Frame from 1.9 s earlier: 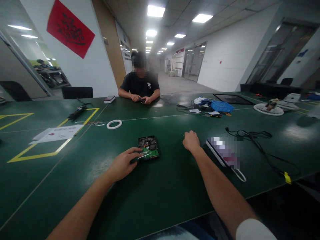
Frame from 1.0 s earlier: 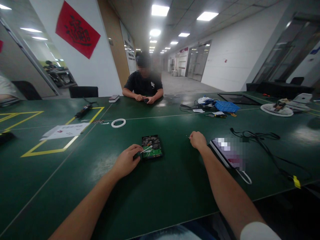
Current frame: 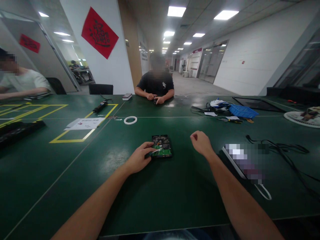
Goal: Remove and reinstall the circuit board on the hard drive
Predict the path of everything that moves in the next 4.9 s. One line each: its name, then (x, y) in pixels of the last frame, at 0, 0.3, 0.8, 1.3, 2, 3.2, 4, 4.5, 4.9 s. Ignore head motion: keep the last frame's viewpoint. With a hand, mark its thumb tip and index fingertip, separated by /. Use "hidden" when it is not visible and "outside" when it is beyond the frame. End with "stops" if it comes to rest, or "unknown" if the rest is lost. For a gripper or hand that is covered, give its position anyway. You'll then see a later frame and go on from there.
dark green-handled screwdriver: (150, 154) (150, 154) (150, 153) (157, 148) (181, 136) (181, 135) (176, 138) stops
left hand: (149, 156)/(158, 150) (149, 157)/(158, 150) (148, 157)/(159, 150) (155, 146)/(159, 141) (160, 155)/(160, 143) (158, 158)/(161, 149) stops
right hand: (191, 137)/(191, 138) (170, 150)/(170, 151) (171, 151)/(170, 151) (161, 157)/(161, 148) (178, 136)/(178, 134) (179, 138)/(183, 127) (174, 142)/(178, 130) stops

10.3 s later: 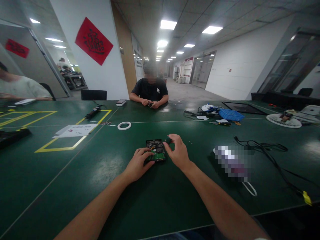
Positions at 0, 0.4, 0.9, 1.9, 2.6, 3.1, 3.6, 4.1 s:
dark green-handled screwdriver: (168, 141) (169, 141) (171, 141) (170, 141) (177, 142) (196, 140) (194, 140) (171, 154)
right hand: (166, 143)/(168, 134) (166, 142)/(168, 134) (168, 143)/(169, 134) (166, 142)/(169, 135) (171, 140)/(173, 140) (195, 143)/(195, 143) (192, 141)/(193, 142) (169, 159)/(166, 156)

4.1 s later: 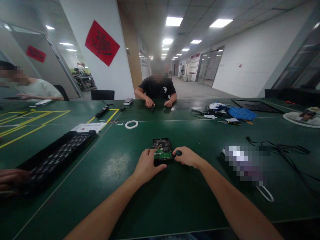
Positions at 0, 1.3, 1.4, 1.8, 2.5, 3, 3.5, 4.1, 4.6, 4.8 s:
hard drive with green circuit board: (162, 150) (171, 157) (174, 160) stops
dark green-handled screwdriver: (178, 153) (190, 143) (189, 143) (179, 151) (179, 152) (179, 151) (190, 136) (183, 140) stops
left hand: (165, 165)/(158, 150) (163, 171)/(166, 154) (163, 174)/(168, 156) (165, 175)/(168, 156) stops
right hand: (176, 159)/(173, 155) (184, 146)/(184, 145) (183, 146)/(183, 146) (175, 153)/(174, 153) (174, 153)/(173, 154) (174, 153)/(173, 154) (185, 132)/(184, 135) (180, 137)/(180, 139) stops

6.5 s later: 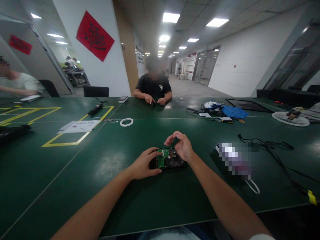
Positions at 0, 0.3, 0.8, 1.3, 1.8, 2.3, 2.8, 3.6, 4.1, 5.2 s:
hard drive with green circuit board: (170, 159) (170, 159) (169, 159) (167, 156) (168, 155) (166, 156) (164, 159) (160, 157) stops
dark green-handled screwdriver: (175, 141) (173, 140) (174, 137) (196, 136) (195, 138) (190, 140) (183, 143) (177, 146) (180, 145) (174, 148)
left hand: (160, 173)/(163, 154) (159, 173)/(163, 154) (163, 175)/(163, 154) (156, 161)/(157, 145) (169, 166)/(166, 148) (169, 170)/(167, 150) (175, 173)/(167, 151) (175, 170)/(168, 153) (159, 170)/(164, 155) (161, 168)/(163, 151)
right hand: (176, 135)/(174, 138) (176, 133)/(169, 138) (169, 137)/(169, 134) (193, 136)/(193, 137) (194, 140)/(194, 139) (189, 141)/(190, 142) (180, 144)/(181, 145) (172, 149)/(172, 149) (172, 151)/(173, 151) (167, 153)/(168, 151)

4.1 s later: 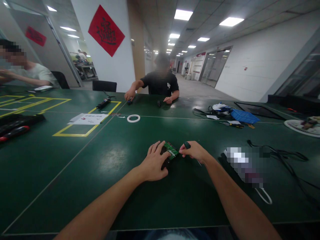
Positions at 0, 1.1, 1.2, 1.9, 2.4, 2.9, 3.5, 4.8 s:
dark green-handled screwdriver: (189, 146) (183, 148) (182, 148) (189, 147) (188, 135) (188, 136) (184, 137) (185, 135)
right hand: (180, 151)/(180, 150) (175, 152)/(176, 151) (174, 152)/(176, 150) (182, 139)/(181, 139) (186, 137)/(187, 129) (185, 138)/(188, 128) (181, 140)/(185, 130) (183, 139)/(185, 129)

